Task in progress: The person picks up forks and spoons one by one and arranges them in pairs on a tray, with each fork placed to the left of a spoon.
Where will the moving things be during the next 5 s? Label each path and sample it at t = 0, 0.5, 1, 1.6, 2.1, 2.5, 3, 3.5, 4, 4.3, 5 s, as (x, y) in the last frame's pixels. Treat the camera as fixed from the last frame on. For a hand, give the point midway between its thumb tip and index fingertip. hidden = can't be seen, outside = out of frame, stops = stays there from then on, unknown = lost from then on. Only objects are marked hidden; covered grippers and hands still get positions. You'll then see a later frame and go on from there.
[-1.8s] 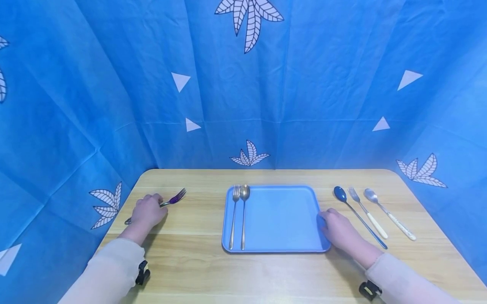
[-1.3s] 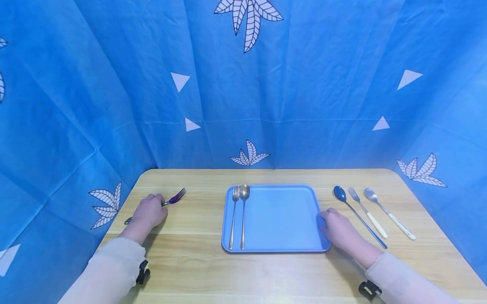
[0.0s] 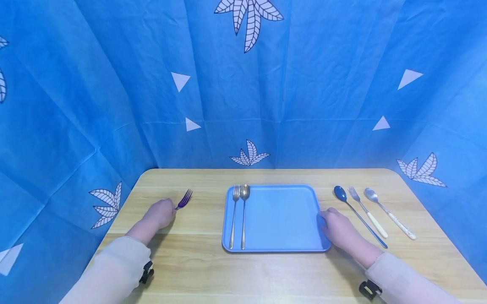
iridescent purple fork: (169, 214) (176, 220) (182, 221) (195, 221) (205, 221) (215, 219) (226, 216) (238, 217) (246, 216) (250, 217) (257, 217)
left hand: (169, 212) (174, 216) (179, 216) (192, 215) (202, 214) (212, 213) (223, 211) (234, 211) (243, 212) (249, 213) (255, 213)

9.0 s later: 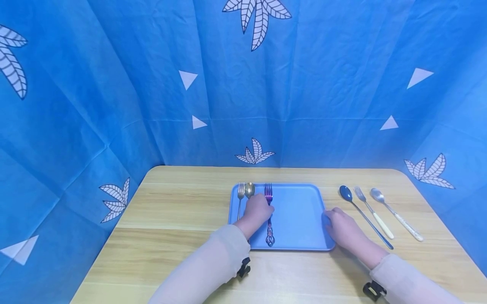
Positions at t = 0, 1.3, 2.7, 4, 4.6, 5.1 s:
left hand: (267, 210) (249, 206) (226, 222) stops
right hand: (324, 220) (325, 221) (324, 221) (341, 211) (356, 207) (357, 212)

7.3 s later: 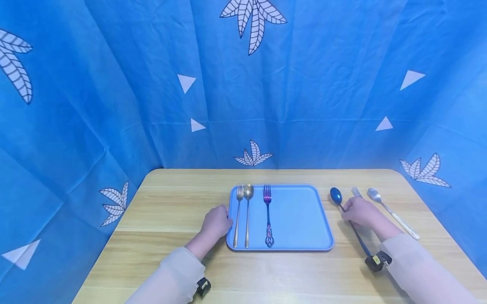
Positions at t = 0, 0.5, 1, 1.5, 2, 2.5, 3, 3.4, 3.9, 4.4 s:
dark blue spoon: (350, 221) (342, 218) (334, 218) (320, 215) (311, 215) (304, 215) (298, 217) (292, 218) (289, 218) (286, 217)
right hand: (343, 216) (335, 213) (326, 212) (313, 211) (304, 210) (297, 211) (291, 213) (286, 214) (282, 214) (279, 212)

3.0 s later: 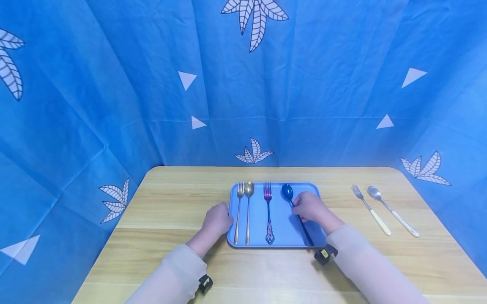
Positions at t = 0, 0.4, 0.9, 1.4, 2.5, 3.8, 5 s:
dark blue spoon: (298, 215) (293, 216) (289, 215) (286, 214) (282, 213) stops
right hand: (291, 210) (286, 212) (283, 211) (280, 210) stops

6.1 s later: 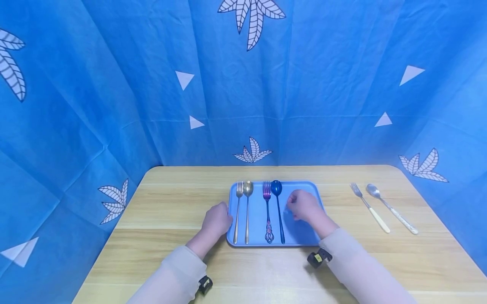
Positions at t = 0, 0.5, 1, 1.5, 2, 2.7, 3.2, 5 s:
right hand: (286, 206) (299, 202) (316, 199) (334, 197) (347, 195) (357, 196) (363, 198) (366, 208)

